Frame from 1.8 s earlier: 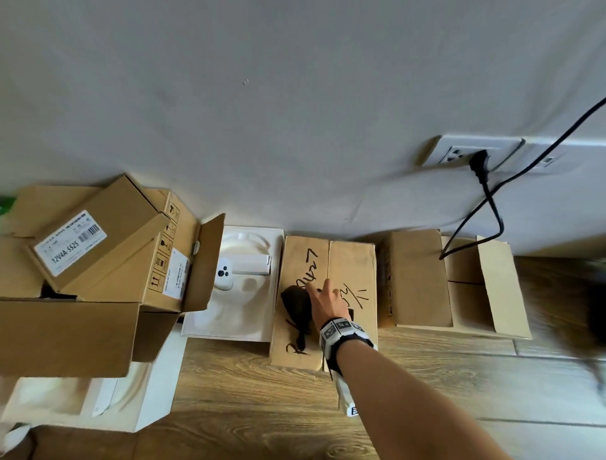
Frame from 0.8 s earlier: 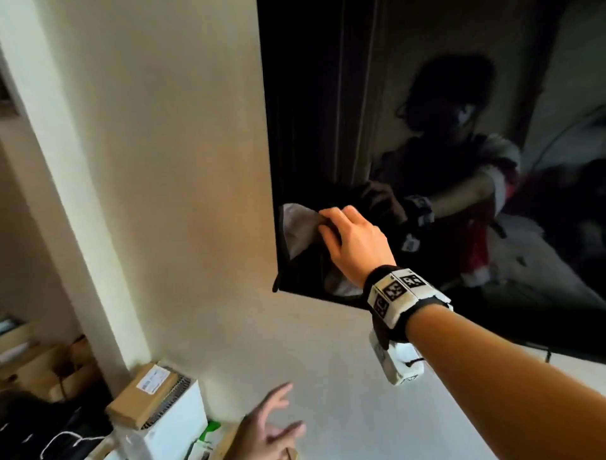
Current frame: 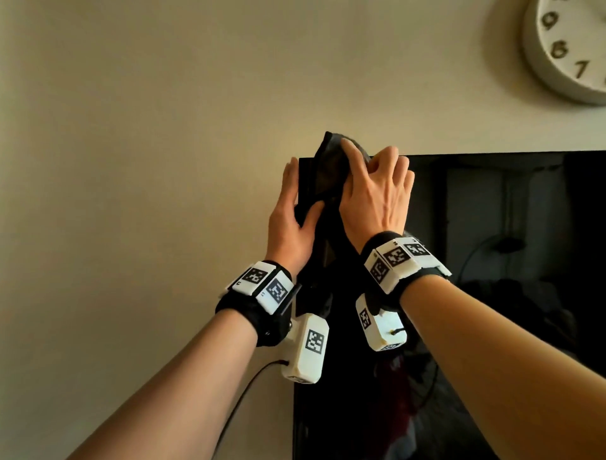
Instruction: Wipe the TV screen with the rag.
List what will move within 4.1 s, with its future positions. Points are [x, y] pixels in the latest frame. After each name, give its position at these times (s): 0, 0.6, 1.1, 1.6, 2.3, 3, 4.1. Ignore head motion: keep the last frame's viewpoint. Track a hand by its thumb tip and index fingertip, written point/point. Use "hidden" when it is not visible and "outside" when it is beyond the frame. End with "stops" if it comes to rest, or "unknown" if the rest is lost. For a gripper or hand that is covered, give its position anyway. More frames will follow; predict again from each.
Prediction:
dark gray rag: [332, 169] [330, 177] [369, 178] [386, 182] [402, 171] [454, 171] [542, 178]
left hand: [316, 203]/[291, 161] [320, 209]/[294, 171] [334, 216]/[326, 177] [342, 217]/[329, 180] [357, 223]/[331, 182] [435, 258]/[377, 190] [531, 278]/[461, 183]
right hand: [359, 177]/[354, 143] [347, 195]/[339, 162] [382, 203]/[382, 172] [396, 170]/[401, 180] [411, 194]/[403, 170] [466, 212]/[451, 173] [545, 196]/[545, 191]

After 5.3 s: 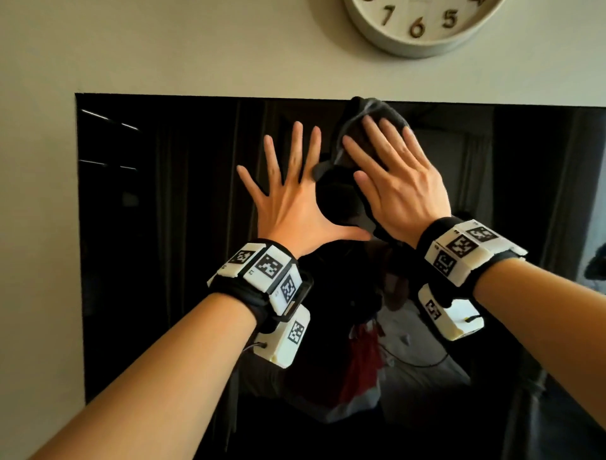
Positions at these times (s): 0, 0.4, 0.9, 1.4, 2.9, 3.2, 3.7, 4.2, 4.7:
dark gray rag: [365, 133] [435, 120] [431, 147] [519, 128] outside outside outside outside outside
left hand: [372, 236]/[315, 129] [370, 238]/[313, 133] [373, 237]/[316, 132] [472, 249]/[413, 137] [572, 269]/[521, 151] [573, 268]/[520, 153] [574, 267]/[523, 149] outside outside
right hand: [368, 165]/[363, 131] [424, 156]/[423, 118] [428, 184]/[423, 147] [494, 169]/[498, 129] outside outside outside outside outside

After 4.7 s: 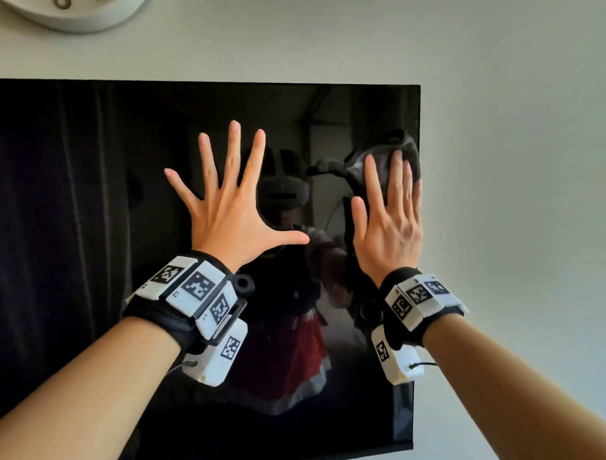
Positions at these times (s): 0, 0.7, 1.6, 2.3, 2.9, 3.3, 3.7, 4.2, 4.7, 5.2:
dark gray rag: [383, 163] [382, 168] [385, 225] [389, 264] [383, 311] [387, 323] [390, 343] [380, 365] [387, 364] [354, 359]
left hand: [314, 239]/[258, 133] [329, 289]/[282, 191] [325, 293]/[281, 195] [330, 351]/[301, 256] [332, 350]/[301, 256] [331, 349]/[300, 258] [314, 412]/[295, 321] [317, 411]/[296, 322] [254, 448]/[243, 354] [253, 446]/[244, 353]
right hand: [361, 196]/[376, 162] [358, 203]/[373, 170] [362, 258]/[380, 227] [366, 293]/[384, 262] [360, 340]/[376, 309] [363, 354]/[381, 325] [369, 373]/[387, 343] [357, 387]/[379, 360] [355, 380]/[372, 355] [328, 382]/[337, 358]

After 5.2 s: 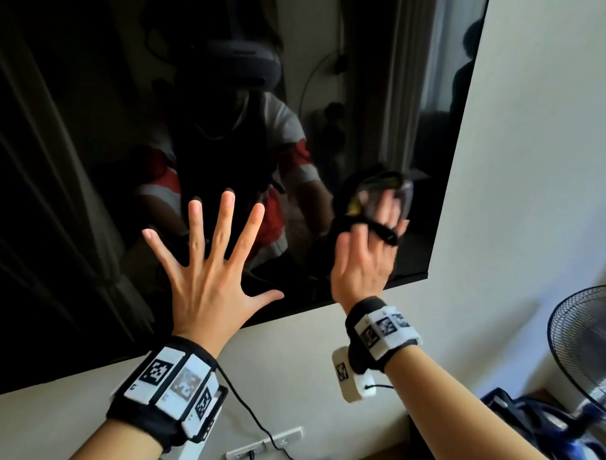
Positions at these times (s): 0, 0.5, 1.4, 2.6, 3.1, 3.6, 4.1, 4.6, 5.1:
dark gray rag: [379, 199] [405, 136] [337, 5] outside [89, 36] [225, 75] [234, 195] [261, 241] [280, 177]
left hand: [277, 295]/[253, 205] [294, 274]/[263, 174] [294, 274]/[256, 180] [242, 282]/[185, 185] [164, 274]/[68, 178] [155, 283]/[64, 187] [149, 286]/[59, 190] [149, 286]/[58, 192] [120, 298]/[7, 206]
right hand: [351, 226]/[357, 203] [381, 164]/[398, 126] [322, 65]/[323, 3] [276, 38]/outside [138, 97]/[67, 21] [227, 133]/[203, 65] [223, 237]/[216, 188] [249, 266]/[259, 230] [241, 204]/[266, 166]

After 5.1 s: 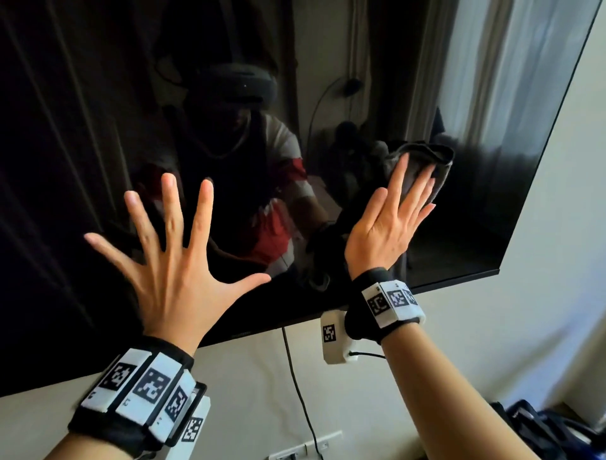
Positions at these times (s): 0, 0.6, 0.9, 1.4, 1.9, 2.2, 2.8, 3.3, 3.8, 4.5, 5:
dark gray rag: [415, 173] [260, 72] [205, 95] [291, 29] [120, 99] [25, 116] [145, 171] [157, 213] [89, 260] outside outside
left hand: [267, 273]/[201, 186] [239, 282]/[173, 201] [239, 284]/[176, 202] [238, 285]/[172, 201] [141, 274]/[32, 181] [96, 281]/outside [39, 317]/outside [14, 327]/outside [14, 327]/outside outside outside
right hand: [375, 194]/[397, 164] [245, 111]/[252, 61] [202, 136]/[190, 85] [262, 89]/[264, 30] [165, 159]/[104, 89] [71, 163]/[12, 101] [156, 218]/[126, 159] [147, 244]/[146, 198] [86, 288]/[78, 250] outside outside

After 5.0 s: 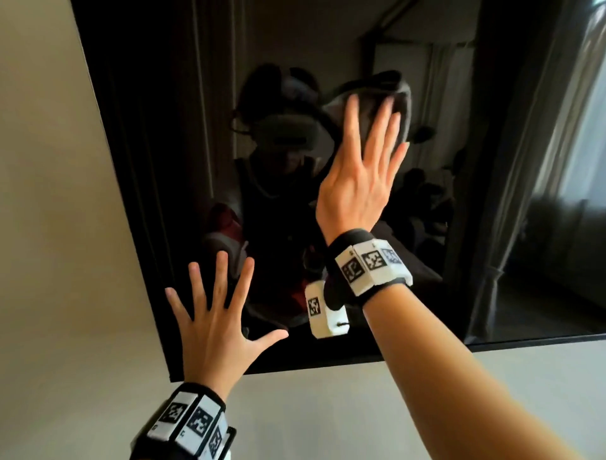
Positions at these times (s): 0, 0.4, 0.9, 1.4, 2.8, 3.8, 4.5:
dark gray rag: [369, 112] [348, 131] [303, 217] [253, 135] [213, 350] [193, 360] [238, 364]
left hand: [287, 333]/[248, 259] [288, 331]/[249, 260] [281, 333]/[243, 262] [272, 335]/[236, 264] [213, 217]/[190, 165] [142, 261]/[128, 221] [165, 364]/[155, 327]
right hand: [346, 164]/[356, 108] [336, 188]/[334, 131] [311, 250]/[292, 209] [259, 191]/[236, 145] [240, 363]/[195, 359] [222, 376]/[185, 370] [270, 374]/[229, 365]

